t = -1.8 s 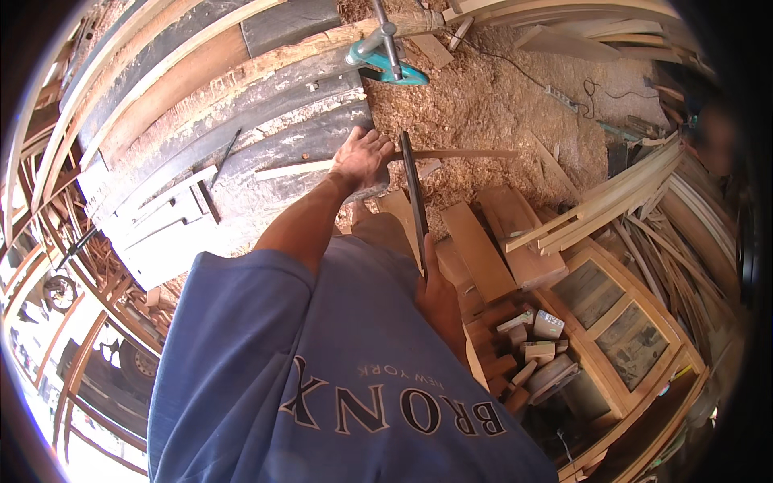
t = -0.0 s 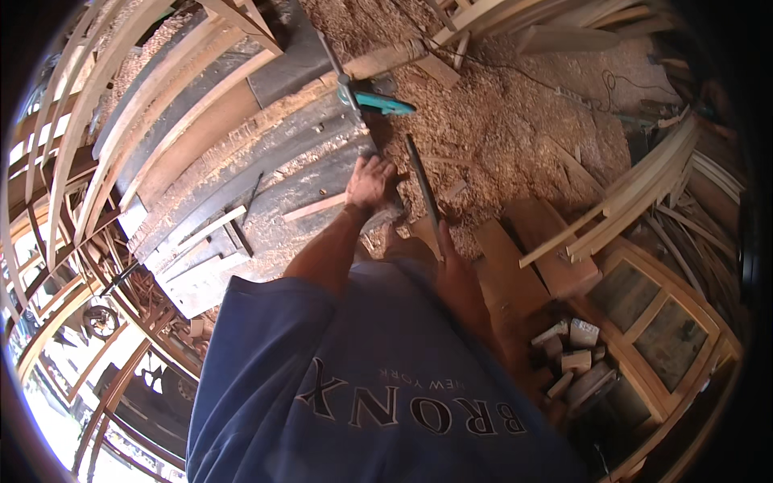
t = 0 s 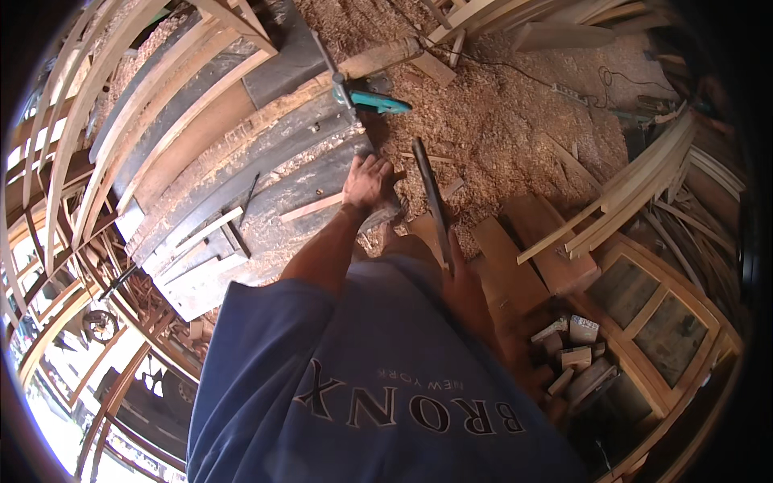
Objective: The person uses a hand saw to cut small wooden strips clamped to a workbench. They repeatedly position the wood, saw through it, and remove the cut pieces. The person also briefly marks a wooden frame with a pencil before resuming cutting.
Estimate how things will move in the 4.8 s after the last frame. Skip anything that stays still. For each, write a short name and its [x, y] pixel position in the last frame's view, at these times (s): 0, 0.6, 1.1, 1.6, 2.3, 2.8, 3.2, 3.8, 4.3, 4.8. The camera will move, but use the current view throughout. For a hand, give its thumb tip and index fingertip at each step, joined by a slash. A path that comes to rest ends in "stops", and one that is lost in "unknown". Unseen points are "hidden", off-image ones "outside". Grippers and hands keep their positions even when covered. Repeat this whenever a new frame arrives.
dark hand saw: [432, 203] [456, 226] [284, 199] [275, 177] stops
short wooden strip: hidden hidden hidden [418, 188] [403, 171] [370, 212] [307, 295] [222, 345] [217, 220] [179, 246]
bunch of thin wooden strips: [205, 232] [205, 232] [205, 232] [205, 232] [205, 232] [205, 232] [205, 232] [205, 232] [205, 232] [193, 245]
left hand: [391, 185]/[390, 172] [384, 184]/[398, 164] [336, 289]/[331, 277] [299, 240]/[296, 229] [282, 214]/[276, 202] [304, 220]/[297, 206] [258, 297]/[260, 282] [198, 343]/[201, 341] [238, 338]/[247, 339] [285, 346]/[286, 346]
right hand: [444, 266]/[455, 230] [450, 279]/[464, 261] [350, 201]/[335, 185] [414, 215]/[416, 206] [400, 195]/[401, 191] [436, 204]/[439, 200] [339, 299]/[335, 287] [246, 352]/[258, 352] [235, 223]/[223, 217] [195, 249]/[187, 239]

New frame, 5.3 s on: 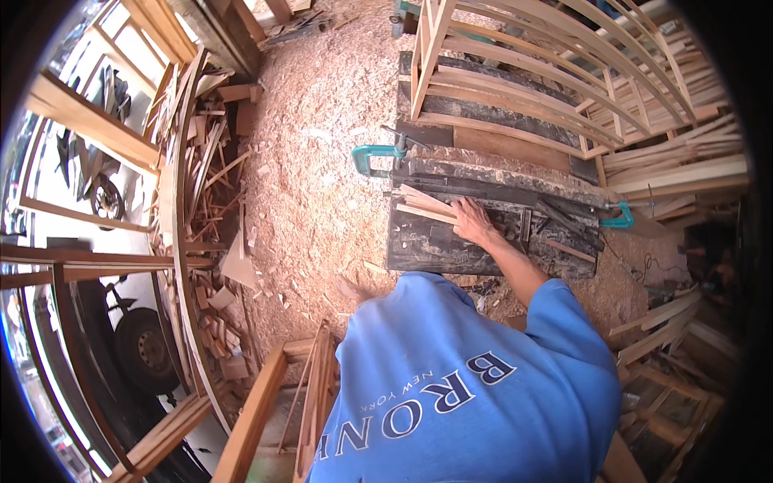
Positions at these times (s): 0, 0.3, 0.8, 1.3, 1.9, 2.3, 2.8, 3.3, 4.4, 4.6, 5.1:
bunch of thin wooden strips: [435, 210] [452, 207] [461, 141] [445, 140] stops
left hand: [346, 360]/[344, 360] [258, 337]/[258, 336] [311, 344]/[313, 344] [298, 338]/[298, 339] [224, 277]/[231, 285] [228, 242]/[231, 246] unknown
right hand: [457, 226]/[453, 201] [472, 222]/[473, 202] [480, 153]/[470, 134] [462, 149]/[457, 138] [507, 190]/[508, 184] [346, 229]/[346, 229] [299, 123]/[302, 123] [277, 99]/[280, 101] [167, 97]/[167, 98] [168, 98]/[168, 100] [179, 90]/[184, 90]

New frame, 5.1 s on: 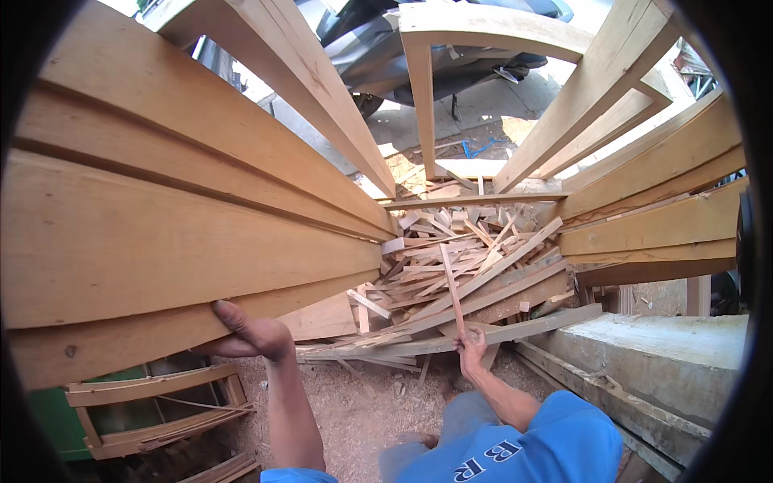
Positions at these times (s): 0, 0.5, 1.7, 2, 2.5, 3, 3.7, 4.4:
reddish wooden strip: [453, 290] [361, 426] outside outside outside outside outside outside
left hand: [216, 307]/[183, 312] [349, 443]/[361, 436] outside outside outside outside outside outside
right hand: [462, 331]/[469, 327] [402, 420]/[406, 417] outside outside outside outside outside outside

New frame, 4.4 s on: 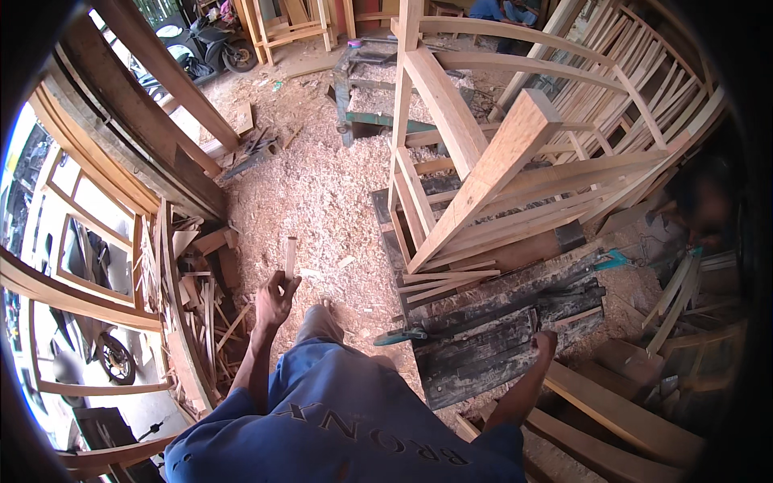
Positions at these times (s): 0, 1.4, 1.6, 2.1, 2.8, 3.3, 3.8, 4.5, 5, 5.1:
reddish wooden strip: [290, 266] [286, 230] [296, 238] [312, 239] [407, 195] [464, 138] [472, 144] stops
black pencil: hidden [312, 250] [324, 263] [313, 280] [424, 285] [506, 252] [527, 276] [536, 279] [543, 276] [546, 274]
left hand: [299, 280]/[287, 284] [300, 222]/[307, 222] [312, 234]/[318, 235] [315, 226]/[327, 234] [382, 134]/[392, 114] [427, 76]/[433, 60] [425, 77]/[430, 70] [424, 74]/[431, 73] stops
right hand: [534, 333]/[533, 338] [320, 267]/[327, 260] [315, 256]/[319, 246] [303, 275]/[315, 271] [425, 290]/[439, 271] [492, 232]/[516, 231] [499, 232]/[534, 247] [510, 239]/[518, 238] [516, 234]/[526, 234] [514, 232]/[523, 233]

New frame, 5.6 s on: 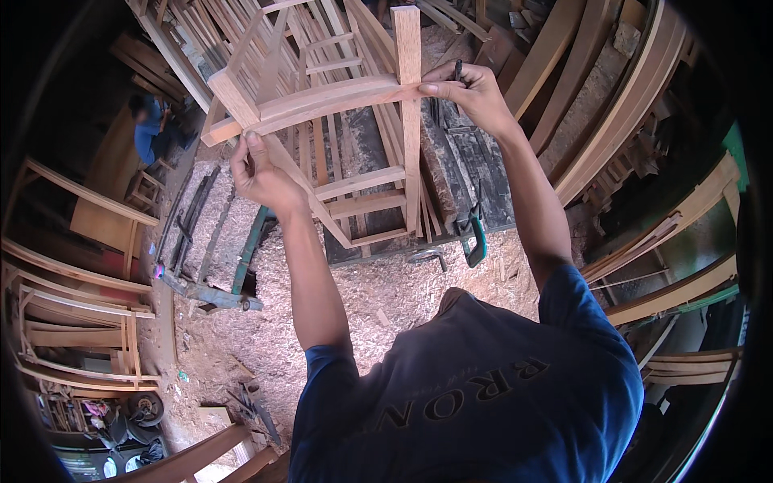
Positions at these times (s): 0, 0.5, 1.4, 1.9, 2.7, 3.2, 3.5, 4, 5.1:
black pencil: [458, 71] [459, 67] [465, 64] [464, 56] [461, 56] [463, 57] [463, 65] [455, 66] [450, 77]
right hand: [425, 88]/[422, 85] [426, 86]/[422, 84] [436, 80]/[431, 76] [437, 75]/[432, 70] [436, 75]/[432, 71] [434, 74]/[426, 66] [435, 78]/[428, 72] [430, 84]/[424, 71] [414, 100]/[417, 83]

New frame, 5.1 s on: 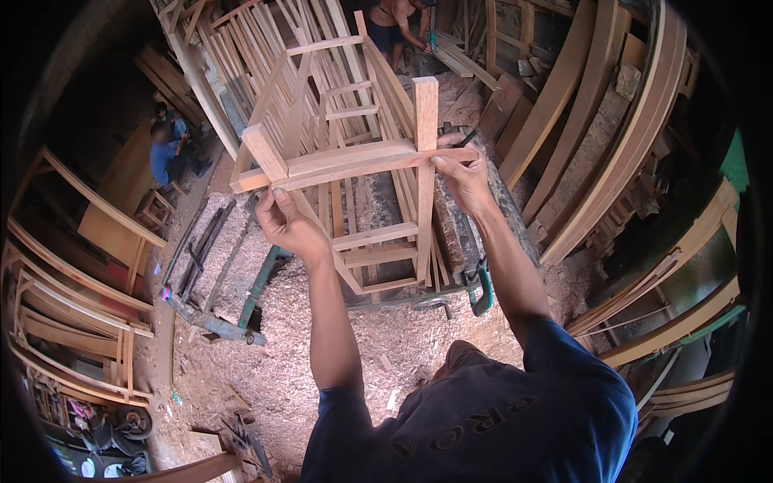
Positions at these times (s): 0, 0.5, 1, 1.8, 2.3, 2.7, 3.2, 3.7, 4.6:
black pencil: [466, 139] hidden hidden hidden hidden hidden hidden hidden [486, 103]
left hand: [277, 192]/[279, 189] [272, 193]/[274, 190] [279, 192]/[284, 192] [284, 188]/[286, 184] [291, 185]/[288, 180] [306, 223]/[296, 219] [383, 136]/[383, 137] [414, 154]/[398, 139] [397, 161]/[379, 144]
right hand: [433, 160]/[436, 143] [427, 158]/[423, 156] [421, 166]/[420, 155] [430, 159]/[431, 144] [438, 157]/[440, 141] [436, 156]/[437, 149] [439, 156]/[440, 144] [429, 162]/[431, 147] [454, 126]/[459, 124]

